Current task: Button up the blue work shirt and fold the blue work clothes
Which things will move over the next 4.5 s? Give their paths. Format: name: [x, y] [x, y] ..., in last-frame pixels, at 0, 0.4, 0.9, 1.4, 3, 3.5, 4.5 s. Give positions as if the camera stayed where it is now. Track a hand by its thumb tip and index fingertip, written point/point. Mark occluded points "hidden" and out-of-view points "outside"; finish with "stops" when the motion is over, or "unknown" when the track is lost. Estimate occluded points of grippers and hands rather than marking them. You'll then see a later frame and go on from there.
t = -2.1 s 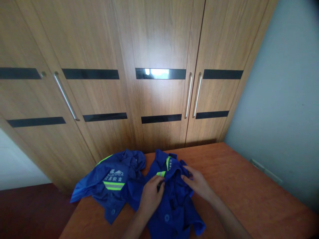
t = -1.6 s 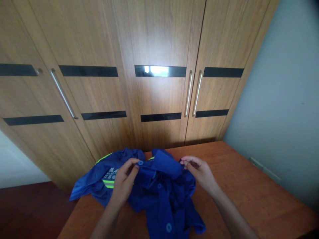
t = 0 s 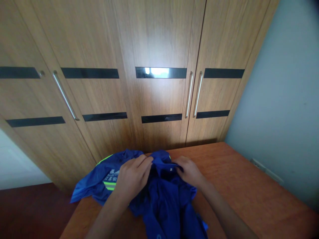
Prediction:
blue work shirt with reflective stripes: [167, 196] [159, 186] [166, 182] [173, 185] [167, 193] [166, 198] [172, 203]
left hand: [149, 164]/[152, 160] [132, 147]/[130, 144] [135, 143]/[136, 143] [142, 163]/[145, 157] [148, 181]/[150, 173] [116, 215]/[114, 210] [125, 206]/[126, 201]
right hand: [178, 168]/[170, 164] [189, 156]/[187, 158] [198, 144]/[196, 140] [202, 150]/[200, 146] [186, 162]/[182, 154] [207, 188]/[207, 178] [194, 182]/[194, 178]

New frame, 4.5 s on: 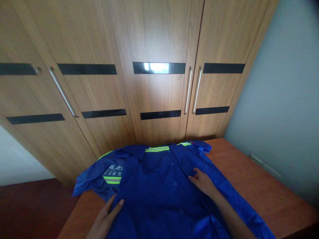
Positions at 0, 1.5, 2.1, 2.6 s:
right hand: [191, 177]/[192, 172] [178, 231]/outside [179, 224]/[183, 230] [177, 203]/[177, 207]

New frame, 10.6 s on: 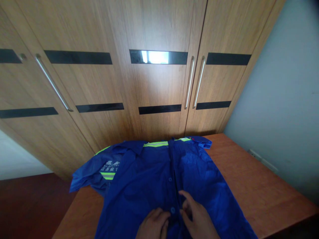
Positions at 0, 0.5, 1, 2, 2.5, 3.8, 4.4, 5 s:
right hand: [184, 210]/[177, 193] [188, 210]/[182, 207] [189, 213]/[175, 195] [184, 203]/[176, 201] [183, 203]/[175, 198] [179, 192]/[175, 197] [178, 182]/[177, 185] [178, 173]/[175, 169]

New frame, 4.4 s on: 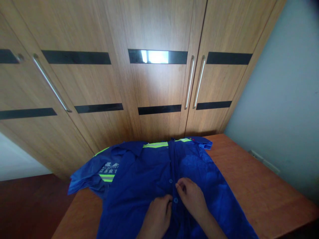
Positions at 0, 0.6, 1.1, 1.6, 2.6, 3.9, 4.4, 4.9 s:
left hand: [168, 203]/[175, 206] [169, 182]/[170, 179] [170, 182]/[171, 179] [168, 168]/[168, 168] [169, 174]/[174, 172] [170, 176]/[175, 176] [172, 172]/[170, 173] [171, 173]/[170, 174]
right hand: [178, 185]/[177, 187] [178, 175]/[175, 170] [180, 177]/[176, 171] [181, 179]/[176, 172] [178, 179]/[174, 172] [176, 185]/[172, 170] [172, 188]/[170, 171] [175, 172]/[172, 173]

